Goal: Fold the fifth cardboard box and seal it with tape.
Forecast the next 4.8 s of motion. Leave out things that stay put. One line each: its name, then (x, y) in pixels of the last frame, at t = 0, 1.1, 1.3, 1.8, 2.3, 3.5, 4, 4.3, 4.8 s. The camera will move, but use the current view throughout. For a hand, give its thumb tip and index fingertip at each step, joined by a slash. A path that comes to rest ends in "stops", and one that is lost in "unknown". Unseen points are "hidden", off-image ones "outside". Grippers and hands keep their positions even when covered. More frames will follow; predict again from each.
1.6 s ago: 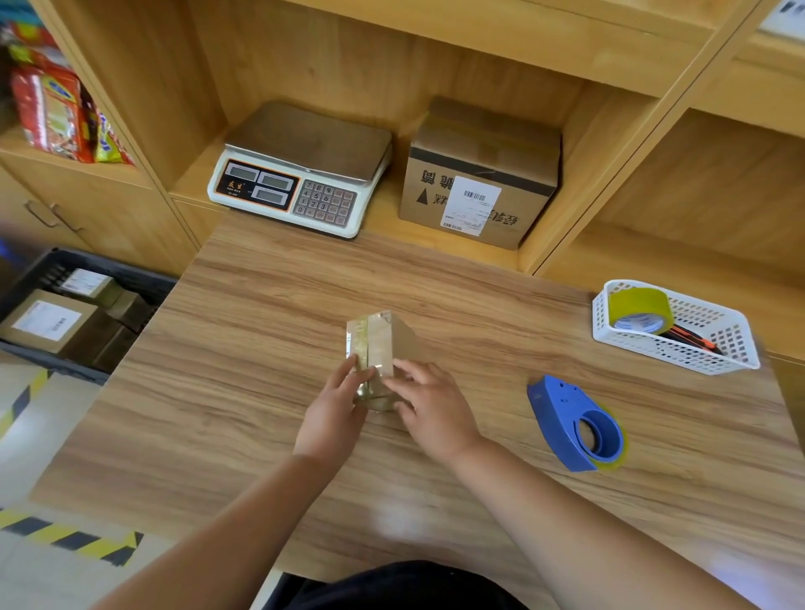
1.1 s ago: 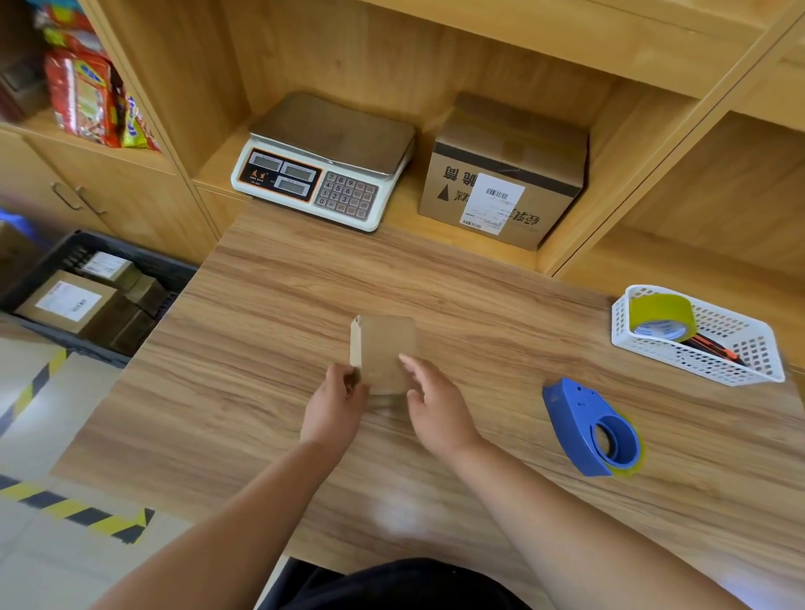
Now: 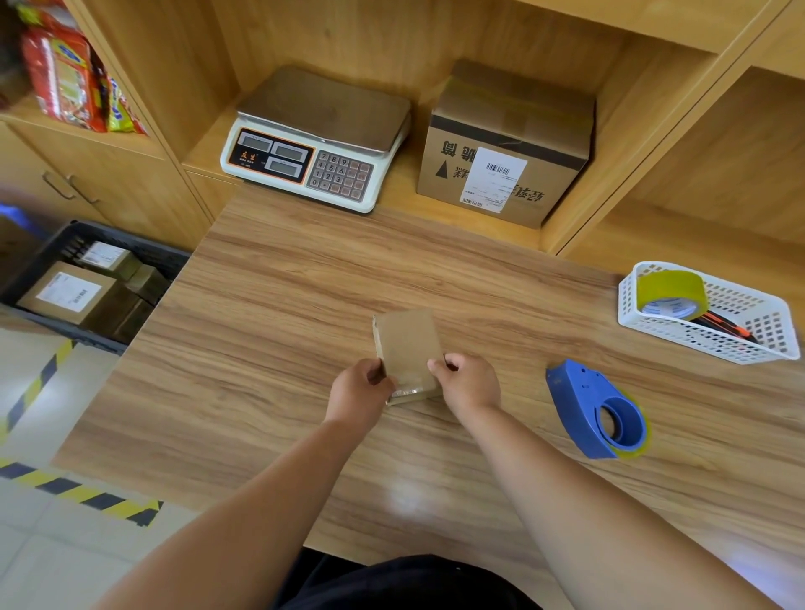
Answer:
small cardboard box: (409, 356) (383, 348) (386, 356) (383, 352) (383, 339) (398, 349) (393, 360) (401, 362) (435, 370)
left hand: (391, 381)/(395, 373) (379, 362)/(367, 363) (374, 366)/(377, 372) (361, 367)/(373, 365) (373, 349)/(360, 347) (390, 381)/(322, 315) (387, 371)/(360, 338) (371, 358)/(365, 348) (411, 376)/(371, 340)
right hand: (431, 360)/(440, 379) (393, 384)/(393, 349) (402, 375)/(425, 336) (394, 376)/(411, 344) (408, 384)/(391, 353) (409, 379)/(406, 344) (424, 394)/(416, 357) (420, 397)/(410, 368) (464, 389)/(466, 352)

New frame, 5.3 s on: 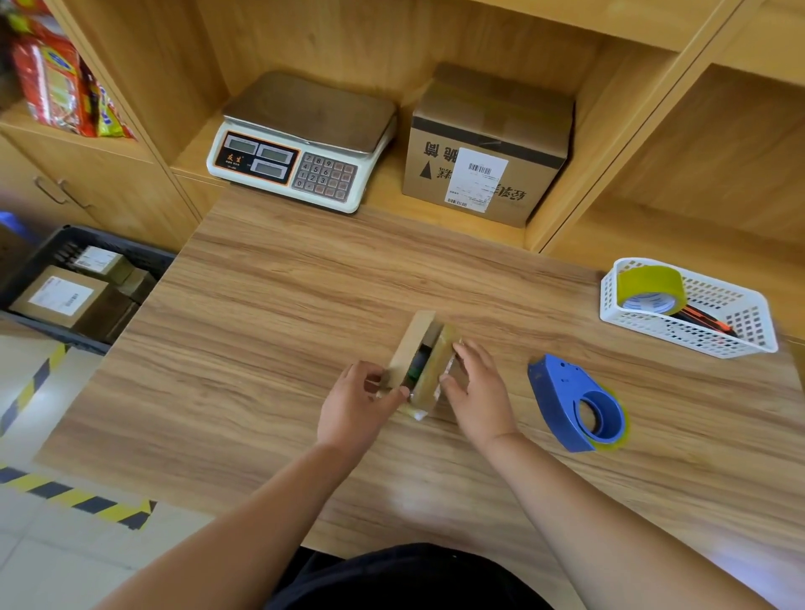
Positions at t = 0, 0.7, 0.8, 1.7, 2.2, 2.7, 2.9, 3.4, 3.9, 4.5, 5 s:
small cardboard box: (421, 363) (423, 362) (423, 363) (436, 339) (439, 337) (443, 328) stops
blue tape dispenser: (577, 404) (577, 404) (577, 404) (579, 397) (536, 401) (540, 405) (540, 406) (519, 408) (515, 402) (503, 381) (520, 366)
left hand: (404, 387)/(386, 373) (409, 394)/(404, 376) (411, 397)/(401, 373) (422, 370)/(435, 322) (456, 379)/(444, 325) (479, 383)/(503, 357) (471, 384)/(501, 378) (473, 365)/(476, 370) (452, 343)/(460, 356) (446, 325)/(455, 343) (470, 334)/(465, 361)
right hand: (443, 372)/(453, 339) (438, 387)/(445, 386) (439, 387)/(448, 386) (568, 417)/(595, 384) (552, 436)/(557, 387) (557, 453)/(560, 395) (557, 450)/(561, 393) (547, 447)/(539, 397) (509, 451)/(524, 376) (512, 429)/(528, 392) (512, 396)/(535, 360)

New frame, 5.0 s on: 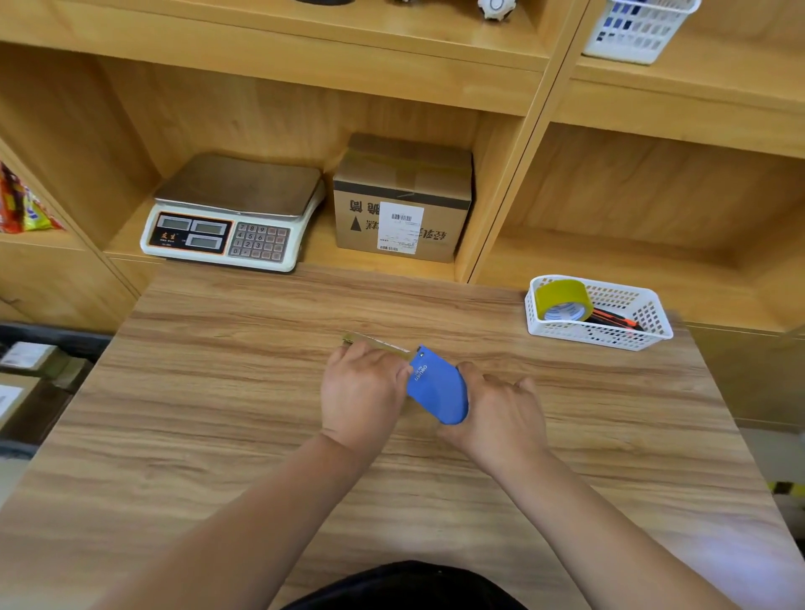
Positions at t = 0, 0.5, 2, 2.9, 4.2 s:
small cardboard box: (380, 352) (380, 352) (377, 364) (372, 385) (370, 384)
blue tape dispenser: (438, 385) (498, 390) (490, 406) stops
left hand: (392, 365)/(391, 390) (381, 362)/(400, 359) (376, 371)/(401, 341) (381, 408)/(385, 343) (371, 408)/(386, 345)
right hand: (438, 414)/(456, 378) (492, 446)/(510, 398) (426, 367)/(422, 363) (407, 407)/(408, 407) (400, 397)/(405, 401)

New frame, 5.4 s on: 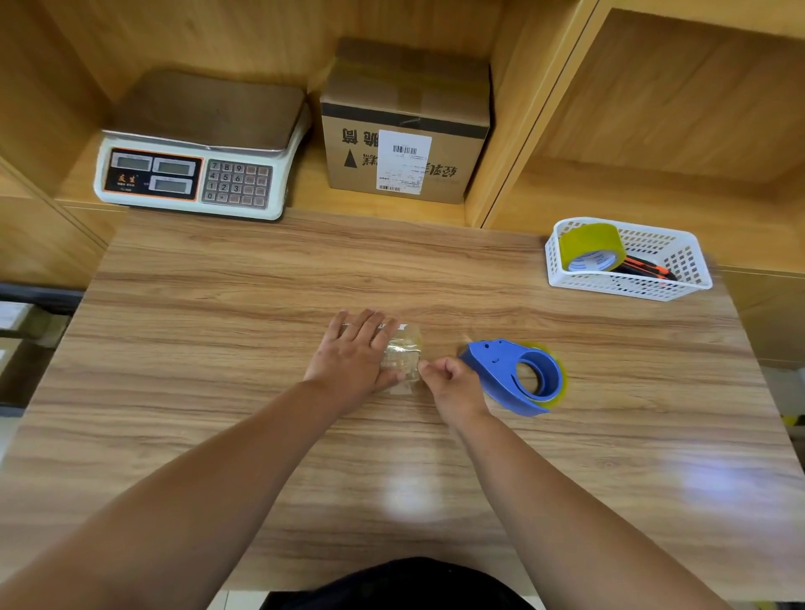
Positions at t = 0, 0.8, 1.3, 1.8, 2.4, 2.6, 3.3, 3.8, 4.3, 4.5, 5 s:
small cardboard box: (382, 353) (385, 356) (378, 352) (376, 352) (377, 352) (377, 352) (376, 349) (377, 354) (387, 372) (385, 375) (379, 382)
blue tape dispenser: (513, 376) (513, 376) (513, 376) (513, 376) (513, 376) (513, 376) (513, 376) (513, 376) (509, 370) (510, 371) (482, 355)
left hand: (406, 365)/(395, 308) (413, 379)/(395, 310) (413, 369)/(398, 308) (415, 376)/(396, 310) (422, 374)/(396, 307) (420, 371)/(396, 308) (387, 371)/(395, 308) (364, 394)/(355, 323) (373, 412)/(359, 351) (377, 407)/(347, 325) (375, 353)/(356, 296)
right hand: (416, 360)/(423, 377) (427, 372)/(421, 357) (426, 377)/(424, 367) (418, 379)/(426, 374) (445, 380)/(438, 359) (430, 387)/(425, 357) (425, 401)/(437, 362) (394, 386)/(402, 334) (496, 419)/(516, 373) (509, 401)/(520, 374) (503, 386)/(506, 370)

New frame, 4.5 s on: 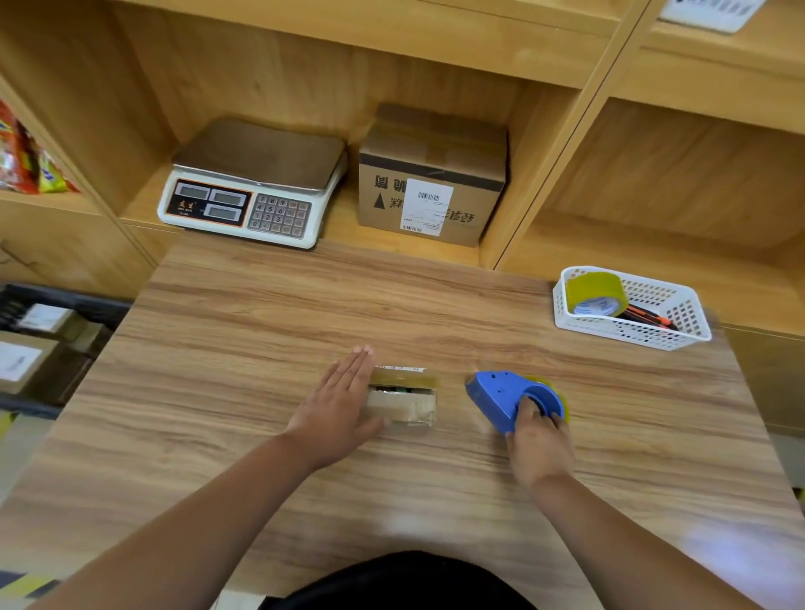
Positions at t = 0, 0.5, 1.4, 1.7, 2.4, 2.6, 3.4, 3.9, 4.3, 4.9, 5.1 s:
blue tape dispenser: (514, 401) (488, 378) (452, 393) (440, 380) (436, 372) (425, 373) (403, 378) stops
left hand: (390, 417)/(368, 343) (394, 366)/(381, 315) (399, 361)/(397, 367) (380, 355)/(377, 364) (305, 368)/(299, 382) (305, 375)/(300, 385) (299, 381)/(291, 395) (311, 398)/(315, 411) (333, 397)/(332, 414) (331, 395)/(311, 387) (328, 394)/(333, 370)
right hand: (512, 431)/(524, 405) (506, 409)/(510, 396) (489, 417)/(469, 379) (446, 431)/(442, 354) (443, 400)/(439, 348) (432, 396)/(432, 350) (411, 399)/(418, 361) stops

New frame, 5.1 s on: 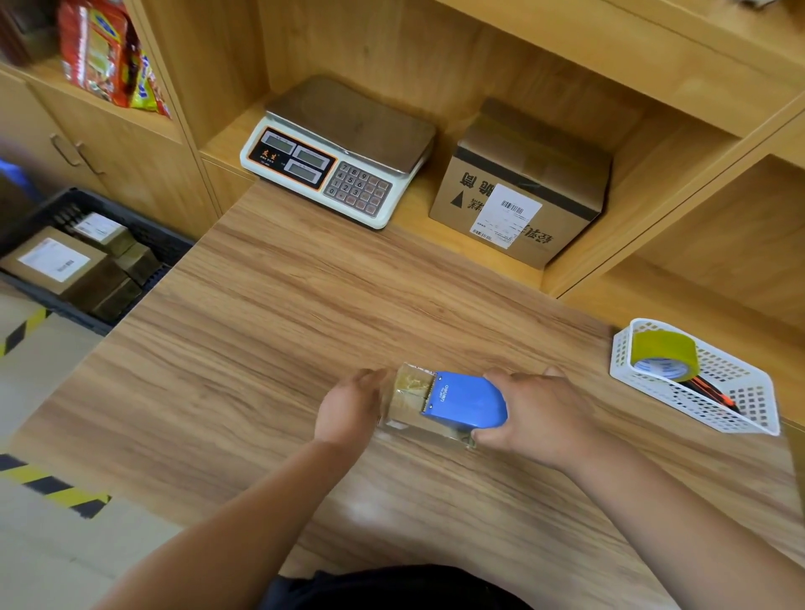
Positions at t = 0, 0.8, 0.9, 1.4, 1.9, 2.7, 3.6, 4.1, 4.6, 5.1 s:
small cardboard box: (425, 407) (433, 412) (434, 412) (439, 407) (442, 406) (433, 401) (428, 418) (424, 417) (429, 417) (430, 420)
blue tape dispenser: (465, 401) (466, 399) (471, 402) (548, 427) (552, 439) (527, 437) (488, 422) (489, 428) (578, 473) (509, 457)
left hand: (375, 387)/(383, 363) (432, 432)/(437, 346) (431, 431)/(439, 352) (431, 432)/(439, 357) (431, 432)/(438, 358) (471, 434)/(488, 371) (426, 457)/(439, 357) (421, 449)/(438, 369) (421, 454)/(439, 372) (423, 457)/(441, 373)
right hand: (468, 422)/(481, 379) (473, 424)/(487, 387) (475, 425)/(490, 386) (554, 455)/(557, 405) (562, 468)/(562, 426) (537, 462)/(543, 423) (491, 457)/(509, 412) (496, 465)/(507, 417) (583, 513)/(584, 461) (521, 487)/(529, 443)

